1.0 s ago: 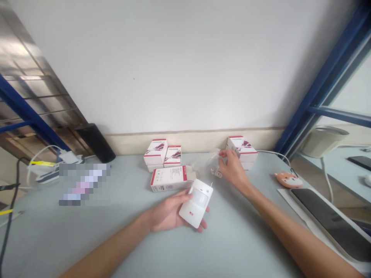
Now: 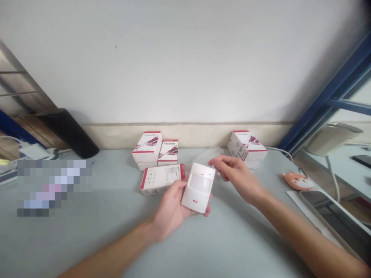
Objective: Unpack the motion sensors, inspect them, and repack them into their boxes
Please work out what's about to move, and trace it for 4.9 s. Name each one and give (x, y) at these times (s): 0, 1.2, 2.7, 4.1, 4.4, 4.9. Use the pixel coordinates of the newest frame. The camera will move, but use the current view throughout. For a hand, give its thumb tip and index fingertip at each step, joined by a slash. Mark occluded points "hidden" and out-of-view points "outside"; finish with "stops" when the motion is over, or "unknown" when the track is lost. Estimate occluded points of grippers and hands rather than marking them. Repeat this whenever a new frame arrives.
white motion sensor: (198, 188) (210, 200) (205, 207) (198, 196) (197, 192) (199, 189)
left hand: (189, 181)/(206, 185) (199, 186)/(216, 202) (196, 194)/(212, 202) (189, 187)/(206, 190) (188, 183)/(204, 180) (189, 182)/(205, 185)
right hand: (214, 159)/(213, 168) (287, 121)/(283, 130) (285, 135)/(281, 134) (216, 169)/(199, 173) (214, 165)/(201, 174) (219, 160)/(213, 173)

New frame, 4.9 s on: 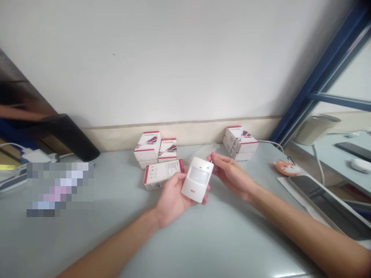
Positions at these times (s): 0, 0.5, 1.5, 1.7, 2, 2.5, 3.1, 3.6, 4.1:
white motion sensor: (198, 179) (208, 191) (208, 190) (209, 190) (208, 192) (205, 191) (196, 184) (192, 185) (191, 181)
left hand: (189, 174)/(203, 176) (199, 181)/(214, 190) (199, 182)/(215, 191) (199, 181)/(216, 191) (198, 181)/(215, 189) (196, 182)/(208, 183) (188, 176)/(200, 174) (185, 181)/(191, 174) (184, 176)/(192, 172)
right hand: (213, 152)/(209, 164) (268, 112)/(266, 125) (271, 115)/(273, 124) (274, 115)/(279, 122) (278, 113)/(276, 122) unknown

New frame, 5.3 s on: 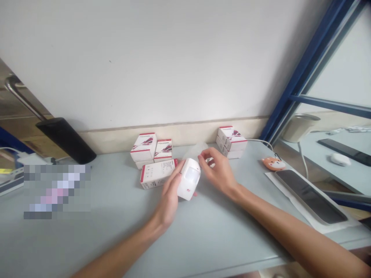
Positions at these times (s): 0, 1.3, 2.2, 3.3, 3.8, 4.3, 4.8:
white motion sensor: (188, 179) (181, 173) (199, 172) (198, 177) (196, 178) (192, 176) (182, 165)
clear plastic bag: (195, 154) (187, 155) (200, 167) (199, 174) (197, 176) (192, 175) (186, 165)
left hand: (181, 172)/(183, 162) (175, 167)/(178, 160) (192, 180)/(189, 172) (199, 185)/(196, 177) (198, 184)/(191, 168) (194, 176)/(189, 168) (177, 164)/(176, 153)
right hand: (200, 158)/(201, 160) (195, 175)/(192, 175) (203, 180)/(197, 171) (204, 193)/(199, 185) unknown

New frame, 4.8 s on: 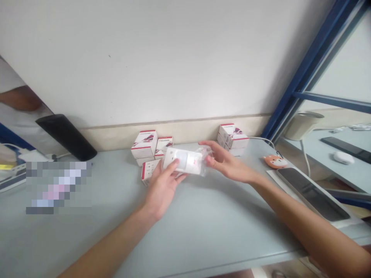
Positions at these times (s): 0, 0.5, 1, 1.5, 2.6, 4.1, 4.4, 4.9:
white motion sensor: (183, 161) (190, 160) (194, 162) (190, 173) (195, 169) (184, 173) (185, 173) (196, 155)
clear plastic bag: (187, 161) (192, 159) (195, 160) (192, 173) (195, 169) (184, 173) (184, 171) (197, 154)
white and red cardboard box: (152, 170) (152, 170) (152, 170) (152, 170) (152, 170) (152, 170) (152, 170) (167, 167)
left hand: (179, 160)/(177, 149) (193, 175)/(175, 148) (189, 172)/(182, 159) (181, 161)/(187, 162) (191, 176)/(194, 156) (170, 152)/(179, 168) (166, 150)/(179, 162) (180, 175)/(179, 161)
right hand: (204, 158)/(199, 149) (206, 153)/(208, 153) (208, 150)/(213, 156) (202, 156)/(207, 164) (207, 158)/(210, 165) (200, 177)/(191, 153) (193, 195)/(181, 169) (195, 170)/(194, 152)

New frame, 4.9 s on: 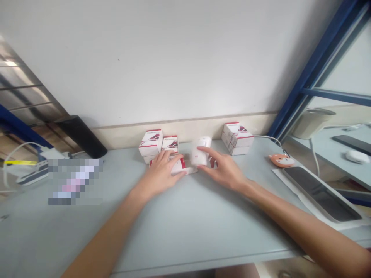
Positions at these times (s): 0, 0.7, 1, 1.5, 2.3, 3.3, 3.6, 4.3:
white motion sensor: (200, 153) (204, 148) (200, 147) (193, 151) (180, 154) hidden hidden hidden
clear plastic bag: (201, 151) (205, 146) (201, 145) (193, 150) (180, 154) hidden hidden hidden
white and red cardboard box: (172, 164) (184, 165) (185, 161) (185, 165) (186, 164) (175, 173) (185, 177) (192, 168)
small white mounting bracket: (216, 158) (216, 158) (216, 158) (216, 158) (216, 158) (218, 151) (225, 154) (223, 170)
left hand: (185, 171)/(183, 159) (193, 171)/(190, 155) (189, 167)/(185, 147) (186, 163)/(183, 148) (185, 162)/(174, 148) (172, 155)/(169, 153) (187, 167)/(176, 165) (195, 178)/(195, 174)
right hand: (199, 167)/(198, 150) (209, 163)/(196, 149) (208, 169)/(191, 150) (207, 161)/(201, 150) (219, 151)/(215, 148) (213, 150)/(215, 149) (216, 148)/(217, 143) (215, 169)/(211, 174)

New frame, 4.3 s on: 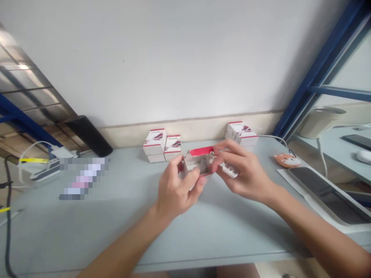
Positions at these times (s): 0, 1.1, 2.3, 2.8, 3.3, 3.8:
white and red cardboard box: (197, 167) (195, 174) (199, 169) (197, 175) (199, 176) (198, 177)
small white mounting bracket: (227, 169) (223, 171) hidden (197, 163) hidden hidden
left hand: (199, 177)/(199, 173) (193, 169)/(190, 157) (203, 179)/(199, 177) (195, 170)/(191, 159) (193, 171)/(182, 159) (192, 170)/(195, 161)
right hand: (219, 168)/(215, 173) (215, 172)/(209, 161) (205, 176)/(204, 176) (212, 164)/(207, 155) (209, 166)/(216, 159) (207, 168)/(207, 169)

